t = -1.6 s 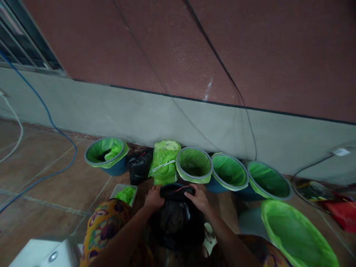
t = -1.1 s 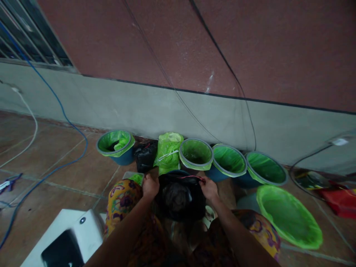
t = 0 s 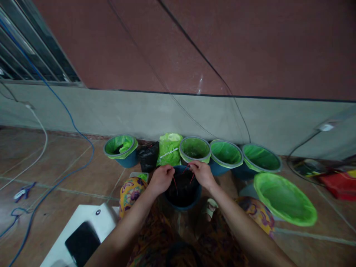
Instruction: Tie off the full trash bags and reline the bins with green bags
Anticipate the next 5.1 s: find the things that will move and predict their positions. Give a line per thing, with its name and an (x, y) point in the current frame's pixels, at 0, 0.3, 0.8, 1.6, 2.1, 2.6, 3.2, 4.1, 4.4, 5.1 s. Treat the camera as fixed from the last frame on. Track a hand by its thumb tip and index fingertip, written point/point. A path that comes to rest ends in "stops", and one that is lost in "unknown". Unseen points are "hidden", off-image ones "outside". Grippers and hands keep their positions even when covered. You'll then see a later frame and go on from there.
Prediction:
black trash bag with red drawstring: (182, 188) (181, 190) (177, 193) (181, 191) (178, 194) stops
left hand: (174, 170)/(173, 178) (176, 166)/(176, 173) (182, 163)/(181, 168) (175, 174)/(177, 178) (182, 180)/(178, 187) (182, 182)/(182, 189) (178, 179)/(181, 183) (178, 185)/(181, 183) (177, 183)/(179, 181) (176, 178)/(179, 182)

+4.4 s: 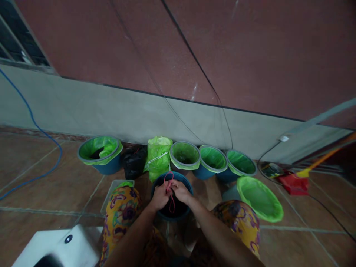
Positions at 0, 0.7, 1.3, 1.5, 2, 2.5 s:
left hand: (170, 192)/(172, 190) (170, 187)/(172, 190) (166, 187)/(166, 191) (169, 182)/(170, 188) (175, 190)/(176, 193) (173, 187)/(173, 189)
right hand: (172, 186)/(166, 187) (172, 190)/(169, 191) (182, 183)/(180, 185) (179, 181)/(177, 184) (174, 178)/(171, 179) (174, 187)/(173, 192)

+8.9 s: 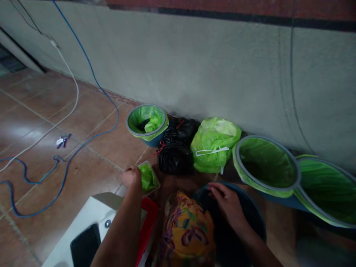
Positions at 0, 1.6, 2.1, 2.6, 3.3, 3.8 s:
empty green bin liner: (146, 177) outside outside outside outside outside

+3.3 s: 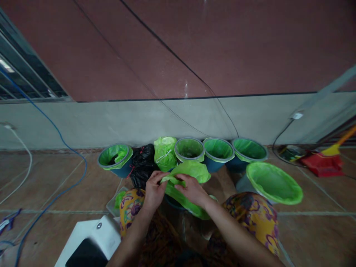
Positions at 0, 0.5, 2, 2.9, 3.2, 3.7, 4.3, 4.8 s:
empty green bin liner: (188, 185) (191, 206) (192, 194) (198, 199) (202, 197) (208, 201) (205, 199) (208, 204)
left hand: (166, 179)/(170, 175) (177, 190)/(177, 182) (164, 187)/(167, 180) (171, 189)/(173, 185) (172, 190)/(171, 185) (175, 192)/(177, 189) (162, 179)/(163, 183) (170, 186)/(173, 187)
right hand: (177, 185)/(174, 180) (199, 176)/(195, 174) (219, 173)/(214, 169) unknown

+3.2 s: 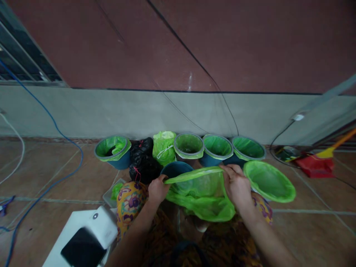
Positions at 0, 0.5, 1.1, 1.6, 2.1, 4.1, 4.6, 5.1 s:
empty green bin liner: (200, 193) (206, 196) (203, 194) (206, 199) (192, 195) (179, 181) (184, 183) (178, 182)
left hand: (170, 184)/(169, 179) (173, 187)/(175, 183) (161, 173)/(162, 177) (169, 180)/(171, 182) (159, 180)/(162, 175) (176, 181)/(177, 180) unknown
right hand: (224, 171)/(219, 166) (236, 170)/(230, 165) (236, 188)/(234, 177) (189, 174)/(184, 175) (217, 168)/(212, 166) (184, 184)/(183, 181) (189, 181)/(189, 176) (178, 184)/(185, 176)

